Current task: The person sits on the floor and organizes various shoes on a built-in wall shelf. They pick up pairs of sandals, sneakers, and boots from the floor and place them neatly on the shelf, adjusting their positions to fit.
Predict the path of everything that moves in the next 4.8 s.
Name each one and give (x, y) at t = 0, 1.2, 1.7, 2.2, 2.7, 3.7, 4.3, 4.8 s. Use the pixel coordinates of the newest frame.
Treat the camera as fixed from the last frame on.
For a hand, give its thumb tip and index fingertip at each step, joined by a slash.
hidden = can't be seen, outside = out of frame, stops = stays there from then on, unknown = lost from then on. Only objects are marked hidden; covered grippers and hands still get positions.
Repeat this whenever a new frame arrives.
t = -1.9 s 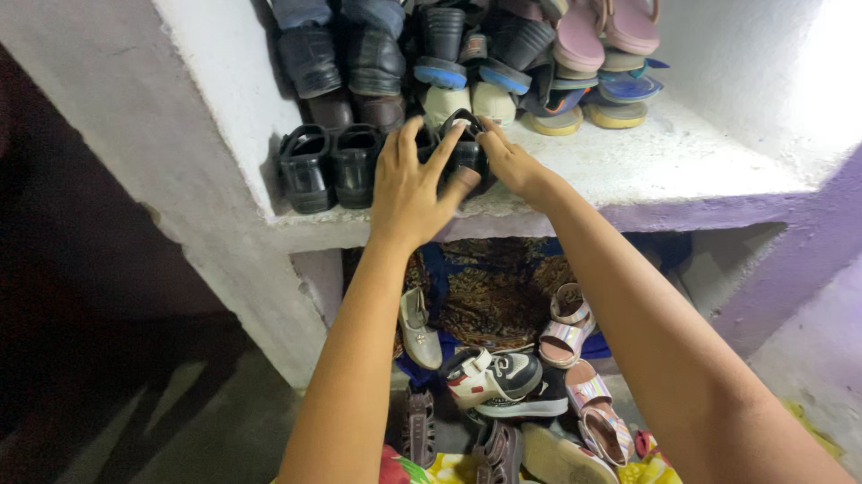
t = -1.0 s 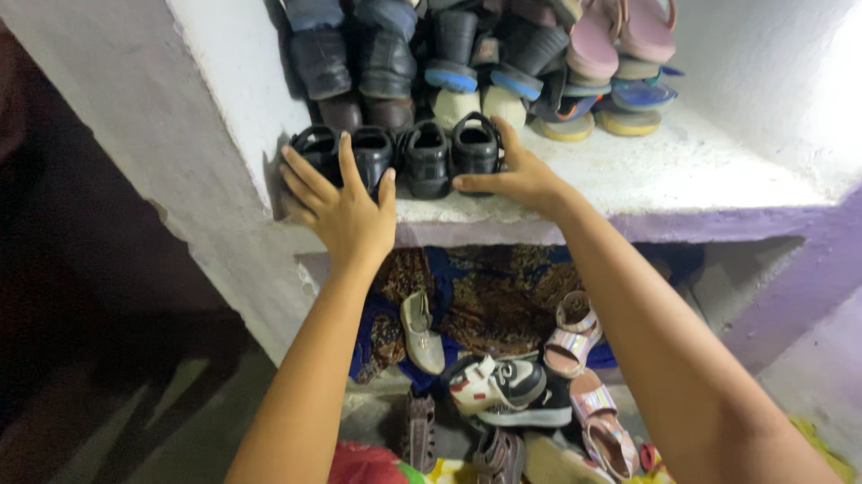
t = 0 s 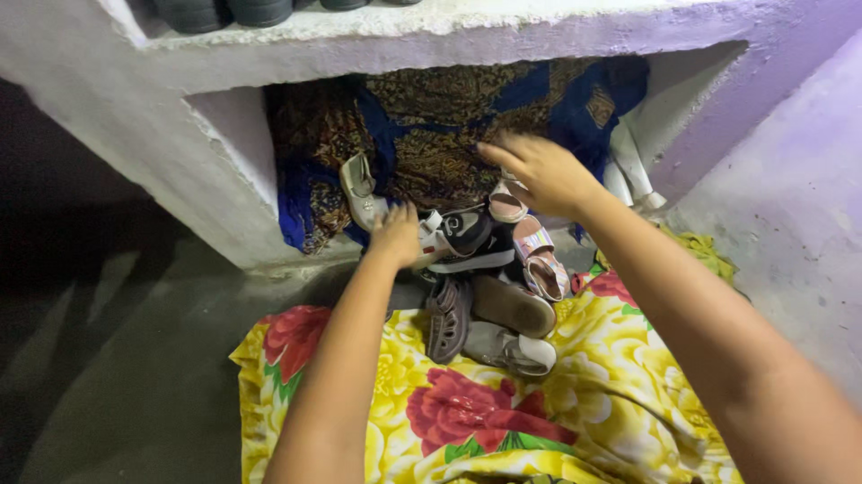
white, black and red sneaker: (451, 235) (340, 233) (350, 267) (348, 256) (382, 282) (401, 266) (391, 222) (355, 96)
white, black and red sneaker: (512, 307) (512, 307) (512, 307) (500, 304) (507, 320) (450, 252) (434, 195) (452, 56)
left hand: (421, 239)/(410, 199) (348, 249)/(334, 247) (355, 284)/(337, 286) (354, 282)/(331, 274) (384, 293)/(368, 287) (411, 314)/(408, 297) (438, 255)/(421, 248) (436, 186)/(420, 175)
right hand: (508, 183)/(484, 145) (497, 252)/(513, 243) (500, 304)/(522, 298) (509, 330)/(515, 304) (508, 324)/(513, 314) (461, 276)/(466, 247) (454, 238)/(458, 221) (472, 170)/(475, 142)

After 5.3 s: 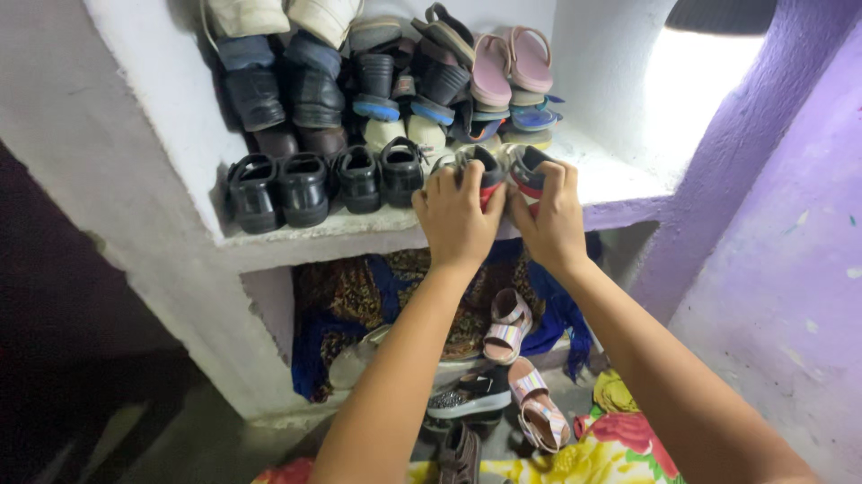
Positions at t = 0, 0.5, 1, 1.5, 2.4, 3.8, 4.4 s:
white, black and red sneaker: (527, 172) (509, 164) (518, 166) (521, 184) stops
pink striped sandal: (537, 406) (537, 406) (537, 406) (537, 406) (533, 406) (433, 360) (433, 356)
pink striped sandal: (506, 327) (506, 327) (506, 327) (506, 327) (506, 327) (509, 338) (512, 348)
left hand: (504, 184)/(479, 169) (496, 181)/(458, 140) (491, 179)/(442, 143) (480, 223)/(468, 203) (465, 406)/(467, 372) (450, 390)/(432, 380) (453, 391)/(399, 353)
right hand: (516, 194)/(539, 167) (498, 188)/(522, 148) (496, 199)/(548, 149) (524, 211)/(551, 206) (533, 423)/(545, 395) (544, 351)/(520, 318) (527, 354)/(527, 334)

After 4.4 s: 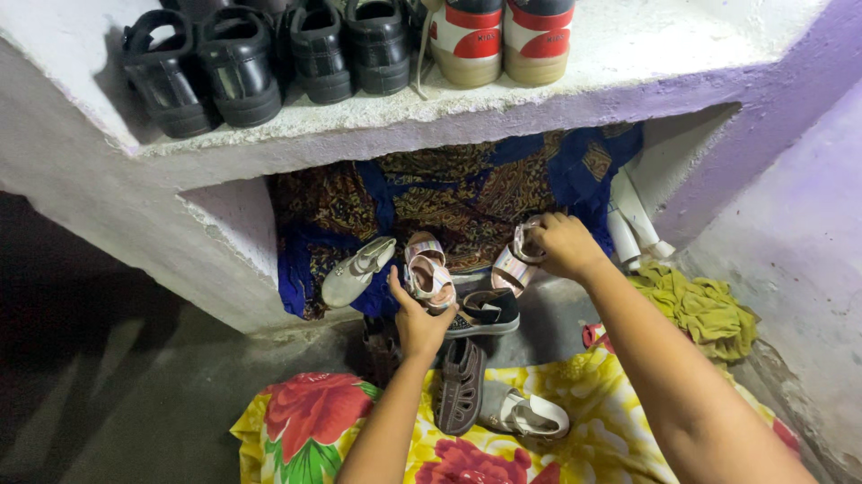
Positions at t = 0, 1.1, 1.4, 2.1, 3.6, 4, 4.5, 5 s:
pink striped sandal: (428, 272) (424, 275) (434, 274) (567, 181) (597, 18) (583, 21) stops
pink striped sandal: (520, 257) (525, 270) (526, 290) (711, 145) (651, 2) (645, 2) (658, 15) (658, 15)
left hand: (454, 307)/(391, 270) (451, 306)/(427, 281) (454, 309)/(439, 300) (591, 245)/(561, 219) (612, 67)/outside (524, 81)/outside (347, 85)/(324, 16) (356, 185)/(319, 121)
right hand: (537, 260)/(537, 239) (541, 248)/(533, 225) (544, 279)/(537, 271) (762, 80)/(692, 112) outside/(654, 23) outside (564, 54)/outside (523, 140)/(566, 69)

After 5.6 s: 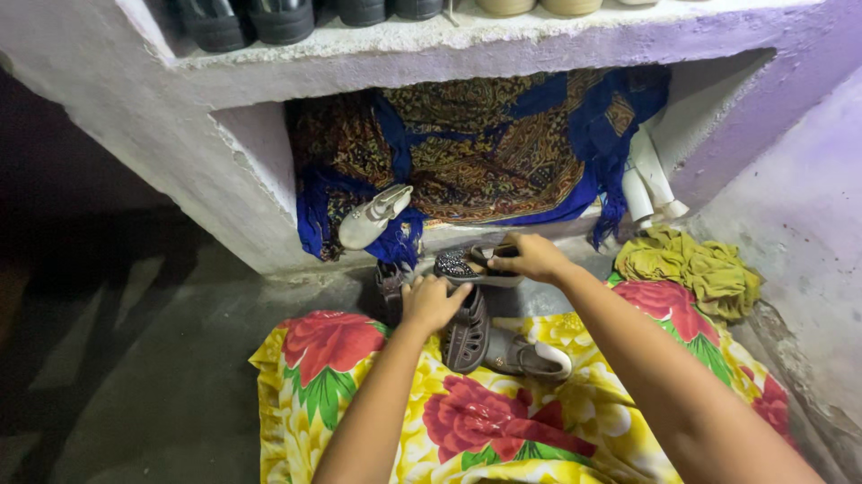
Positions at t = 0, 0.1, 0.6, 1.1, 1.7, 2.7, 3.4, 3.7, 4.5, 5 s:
black sparkly shoe with white sole: (477, 265) (476, 265) (481, 275) (480, 276) (440, 213) outside outside stops
black sparkly shoe with white sole: hidden (446, 285) (439, 269) (437, 286) (401, 230) outside outside stops
brown closed-toe sandal: (391, 289) (391, 289) (391, 289) (391, 289) (391, 289) (391, 289) (391, 289) (391, 289) (411, 282) (478, 261)
brown closed-toe sandal: (466, 333) (466, 333) (466, 333) (466, 333) (466, 333) (466, 333) (466, 333) (466, 333) (461, 332) (472, 308)
left hand: (467, 288)/(449, 293) (480, 278)/(458, 289) (479, 280)/(413, 252) (460, 313)/(429, 268) (454, 284)/(400, 241) outside outside (358, 68)/(324, 3) (421, 296)/(412, 281) (472, 249)/(482, 221)
right hand: (490, 266)/(505, 252) (486, 251)/(501, 241) (457, 255)/(463, 267) (501, 301)/(495, 264) (460, 268)/(454, 224) outside outside (406, 78)/outside (481, 299)/(471, 289) (497, 290)/(499, 292)

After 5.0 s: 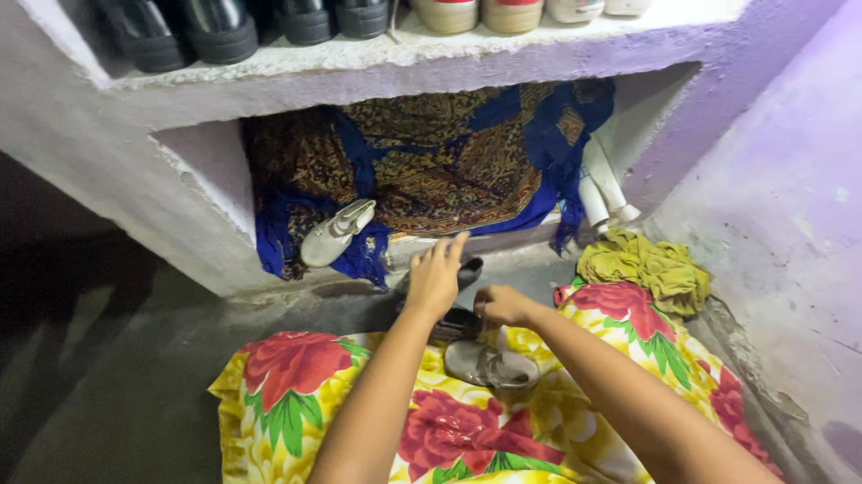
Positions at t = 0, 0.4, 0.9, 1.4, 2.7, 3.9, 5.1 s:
brown closed-toe sandal: (458, 277) (444, 283) (463, 288) (438, 210) outside outside hidden
brown closed-toe sandal: (455, 324) (441, 324) (435, 315) (399, 250) outside outside hidden
left hand: (452, 265)/(461, 237) (461, 346)/(455, 317) (479, 331)/(446, 316) (439, 280)/(412, 265) outside outside (303, 102)/(298, 30)
right hand: (480, 304)/(482, 306) (496, 288)/(478, 268) (479, 297)/(477, 291) (447, 245)/(451, 226) outside outside (445, 109)/(437, 46)

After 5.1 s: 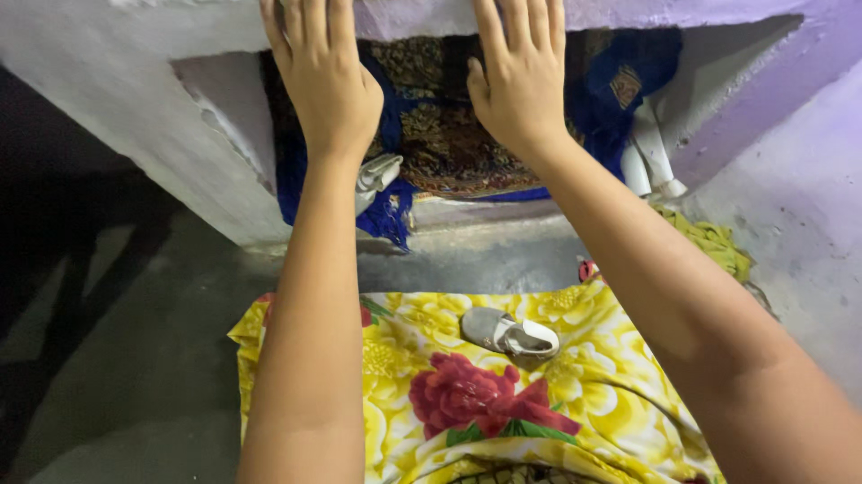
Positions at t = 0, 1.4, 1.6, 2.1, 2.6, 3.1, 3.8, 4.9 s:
silver strap dress shoe: (376, 179) (376, 179) (335, 188) (334, 198) (293, 145) outside outside outside
silver strap dress shoe: (509, 333) (387, 250) (377, 253) (374, 254) (346, 215) outside outside outside
left hand: (336, 52)/outside (404, 261)/(400, 254) (389, 259)/(386, 250) (389, 267)/(387, 259) (359, 224)/(341, 201) outside outside outside
right hand: (485, 69)/outside (409, 197)/(405, 183) (402, 187)/(380, 159) (389, 218)/(390, 182) (381, 194)/(375, 143) outside outside outside

